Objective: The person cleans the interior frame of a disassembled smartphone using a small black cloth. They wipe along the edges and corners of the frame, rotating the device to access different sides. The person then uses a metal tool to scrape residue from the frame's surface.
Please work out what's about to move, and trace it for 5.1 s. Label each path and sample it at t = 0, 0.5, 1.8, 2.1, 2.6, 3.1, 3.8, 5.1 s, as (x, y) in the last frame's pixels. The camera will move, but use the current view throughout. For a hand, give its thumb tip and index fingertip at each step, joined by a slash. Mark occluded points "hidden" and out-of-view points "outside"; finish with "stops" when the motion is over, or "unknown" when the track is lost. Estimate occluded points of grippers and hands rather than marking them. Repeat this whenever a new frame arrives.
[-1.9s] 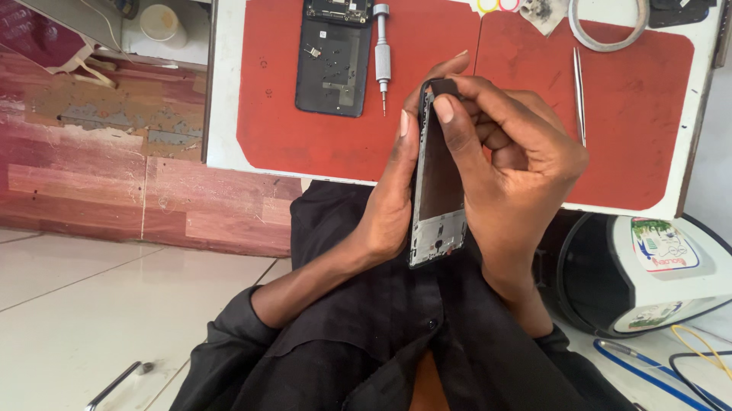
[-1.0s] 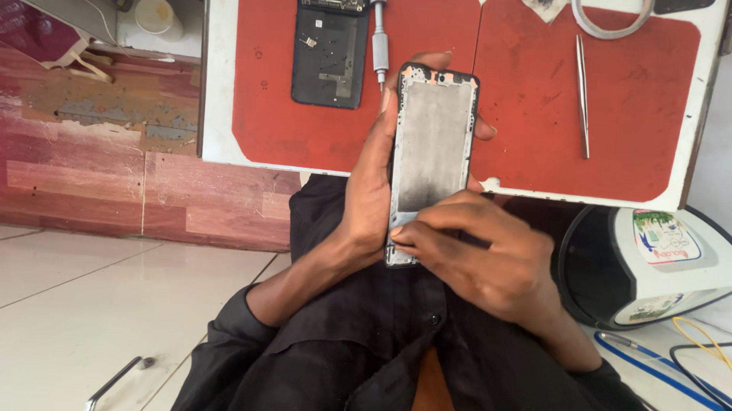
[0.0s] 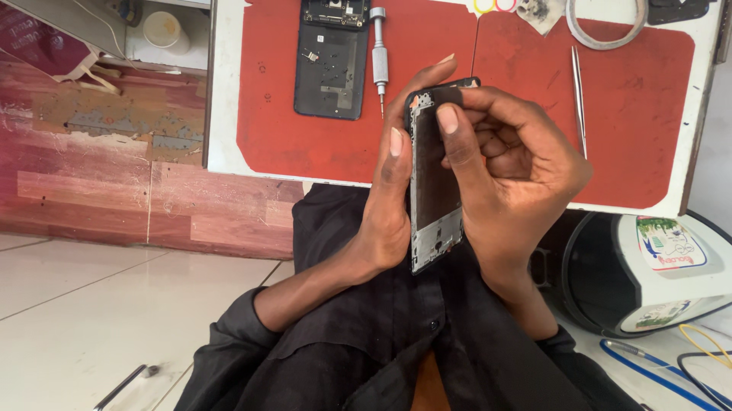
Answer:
silver smartphone frame with black rim: (438, 175) (451, 172) (445, 202) (441, 204) (440, 204) (431, 179) (439, 171) (440, 186)
small black cloth: (446, 97) (423, 122) (464, 111) (446, 126) (433, 165) (439, 175) (449, 188) (461, 101)
left hand: (392, 149)/(436, 82) (405, 143)/(442, 83) (417, 132)/(480, 110) (411, 130)/(479, 109) (412, 121)/(475, 111) (385, 111)/(445, 84) (391, 98)/(455, 74) (394, 108)/(470, 77)
right hand: (452, 111)/(462, 99) (421, 133)/(438, 110) (471, 121)/(489, 107) (444, 128)/(459, 117) (429, 175)/(436, 157) (403, 266)/(399, 242) (454, 188)/(463, 168) (461, 108)/(482, 81)

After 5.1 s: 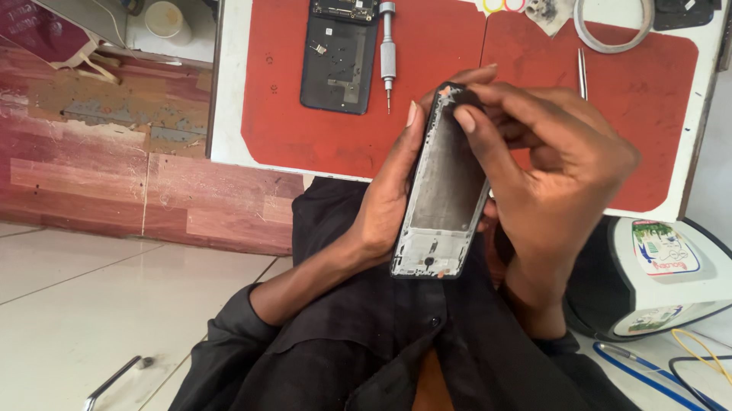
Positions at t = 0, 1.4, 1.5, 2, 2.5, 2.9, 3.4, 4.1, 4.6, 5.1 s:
silver smartphone frame with black rim: (441, 185) (442, 190) (441, 187) (435, 176) (437, 169) (432, 162) (440, 158) (456, 163) (450, 185) (446, 168)
small black cloth: (467, 100) (462, 94) (458, 92) hidden hidden hidden (435, 219) (463, 177) (474, 84) (487, 83)
left hand: (399, 105)/(475, 78) (408, 115)/(479, 106) (409, 113)/(480, 113) (398, 106)/(463, 83) (393, 97)/(457, 80) (385, 95)/(438, 76) (394, 88)/(449, 75) (408, 83)/(478, 60) (420, 103)/(477, 85) (402, 91)/(472, 73)
right hand: (467, 107)/(488, 81) (463, 99)/(477, 85) (458, 97)/(475, 80) (419, 161)/(420, 153) (399, 279)/(391, 253) (407, 259)/(398, 238) (434, 222)/(438, 203) (467, 176)/(488, 144) (475, 98)/(496, 68) (426, 176)/(434, 165)

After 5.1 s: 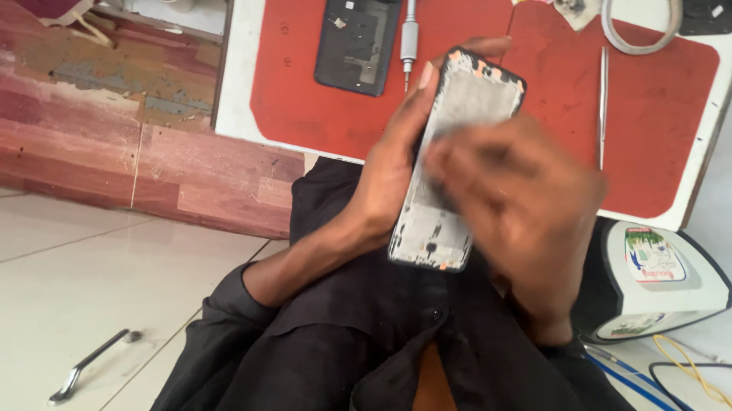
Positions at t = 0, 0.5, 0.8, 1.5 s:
silver smartphone frame with black rim: (453, 160) (469, 185) (528, 80) (524, 141)
small black cloth: (504, 76) (514, 77) (623, 41) (662, 64)
left hand: (416, 76)/(488, 64) (448, 62)/(520, 42) (453, 252)/(450, 10) (519, 222)/(464, 53)
right hand: (434, 166)/(443, 155) (517, 84)/(521, 64) (612, 59)/(612, 49) (642, 97)/(648, 80)

